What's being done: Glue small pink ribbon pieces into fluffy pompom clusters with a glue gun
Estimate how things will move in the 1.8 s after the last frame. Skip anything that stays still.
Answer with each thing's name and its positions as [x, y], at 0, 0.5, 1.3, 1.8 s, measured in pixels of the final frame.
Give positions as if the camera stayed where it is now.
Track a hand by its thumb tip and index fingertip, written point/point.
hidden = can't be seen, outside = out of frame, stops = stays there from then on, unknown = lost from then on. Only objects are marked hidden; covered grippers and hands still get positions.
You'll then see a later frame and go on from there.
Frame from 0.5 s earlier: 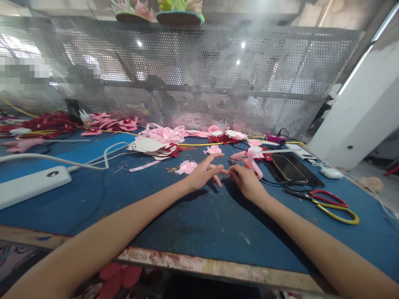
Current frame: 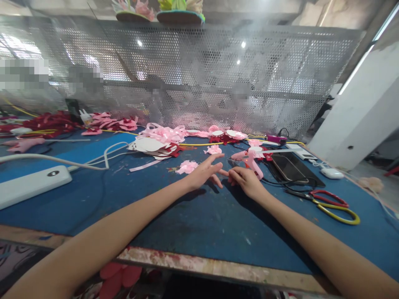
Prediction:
left hand: [224, 163]/[225, 156] [221, 160]/[224, 154] [218, 157]/[224, 158] [216, 155]/[227, 158]

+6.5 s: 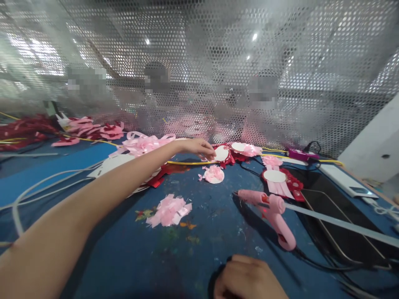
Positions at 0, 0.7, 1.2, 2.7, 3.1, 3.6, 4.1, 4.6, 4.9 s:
pink hot glue gun: [270, 206] [270, 206] [270, 206] [270, 206] [270, 206] [271, 205] [277, 224] [286, 249] [274, 254]
small pink ribbon piece: hidden hidden hidden hidden [179, 203] [182, 191] [220, 227] [224, 205] [225, 206]
left hand: [214, 155]/[215, 160] [224, 167]/[226, 167] [226, 163]/[229, 164] [183, 219]/[180, 205] [185, 199]/[176, 202] [187, 187]/[188, 189] [224, 230]/[223, 228] [227, 206]/[224, 204] [227, 207]/[224, 207]

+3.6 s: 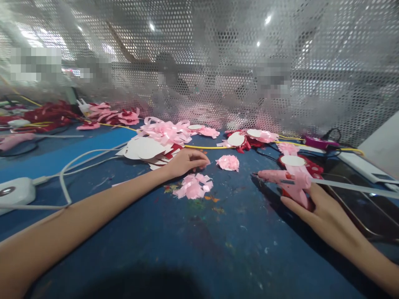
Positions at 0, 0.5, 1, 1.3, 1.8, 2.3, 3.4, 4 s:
pink hot glue gun: [291, 180] [299, 195] [310, 215] [298, 219] [293, 217] hidden [294, 170] [294, 170]
small pink ribbon piece: [203, 167] [244, 196] [246, 179] [246, 180] [247, 183] stops
left hand: [209, 163]/[208, 166] [248, 198]/[246, 197] [248, 179]/[246, 178] [249, 180]/[245, 181] [247, 183]/[246, 184] [248, 181]/[245, 182] [253, 183]/[246, 181] [251, 183]/[246, 181]

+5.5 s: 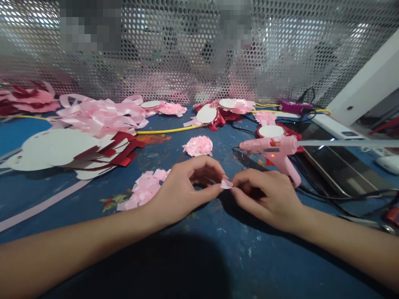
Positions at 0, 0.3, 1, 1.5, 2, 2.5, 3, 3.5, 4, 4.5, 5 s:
small pink ribbon piece: [226, 184] [227, 185] [226, 192] [225, 196] [225, 196] [225, 196] [224, 196] [225, 197] [226, 201] [230, 190] [230, 192]
left hand: [224, 187]/[223, 180] [224, 187]/[222, 179] [219, 191]/[225, 191] [219, 197]/[218, 205] [220, 199]/[218, 207] [219, 199]/[218, 207] [218, 198]/[225, 196] [218, 199]/[226, 197] [219, 201]/[229, 196] [222, 194]/[229, 181] [224, 196]/[229, 184]
right hand: [233, 189]/[233, 191] [234, 189]/[234, 192] [231, 195]/[233, 197] [230, 197]/[233, 200] [231, 199]/[231, 200] [231, 199]/[231, 201] [230, 198]/[229, 197] [230, 198]/[233, 199] [231, 200]/[231, 201] [234, 192]/[234, 194] [233, 194]/[237, 196]

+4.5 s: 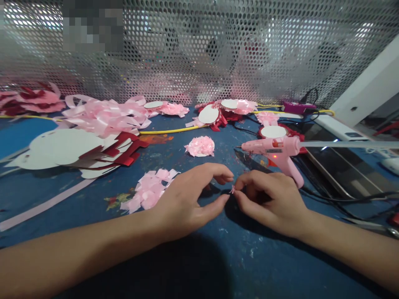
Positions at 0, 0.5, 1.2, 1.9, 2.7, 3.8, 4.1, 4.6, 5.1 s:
small pink ribbon piece: [233, 190] [232, 193] [230, 195] [196, 153] hidden hidden hidden hidden hidden
left hand: [224, 194]/[231, 181] [226, 196]/[231, 184] [229, 199]/[231, 191] [193, 156]/[196, 148] [195, 158]/[200, 150] [188, 155]/[197, 145] [192, 155]/[201, 144] [188, 156]/[201, 144] [194, 156]/[197, 142]
right hand: [236, 192]/[236, 194] [235, 194]/[239, 197] [233, 199]/[243, 201] [261, 215]/[272, 223] [336, 215]/[342, 194] [230, 242]/[218, 247] [228, 243]/[220, 249] [233, 244]/[224, 249] [234, 240]/[222, 248]

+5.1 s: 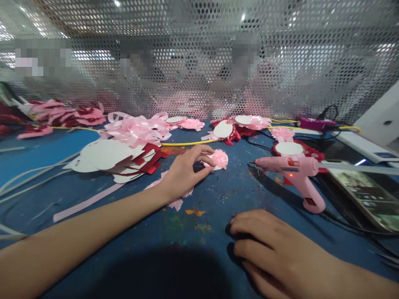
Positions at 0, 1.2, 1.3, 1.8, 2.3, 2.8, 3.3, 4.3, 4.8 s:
pink hot glue gun: [295, 171] [295, 171] [295, 171] [295, 171] [295, 171] [295, 171] [295, 171] [305, 177] [320, 188]
small pink ribbon piece: hidden hidden hidden hidden hidden hidden [174, 183] [195, 177] [240, 186]
left hand: [211, 168]/[214, 155] [209, 165]/[210, 152] [209, 166]/[210, 152] [209, 165]/[210, 153] [185, 163]/[189, 162] [174, 175]/[173, 179] [175, 183]/[176, 178] [196, 178]/[194, 179] [244, 184]/[241, 183]
right hand: [250, 257]/[236, 264] [249, 259]/[236, 264] [249, 257]/[235, 262] [247, 258]/[235, 263] [251, 261]/[233, 265] [262, 255]/[251, 258] unknown

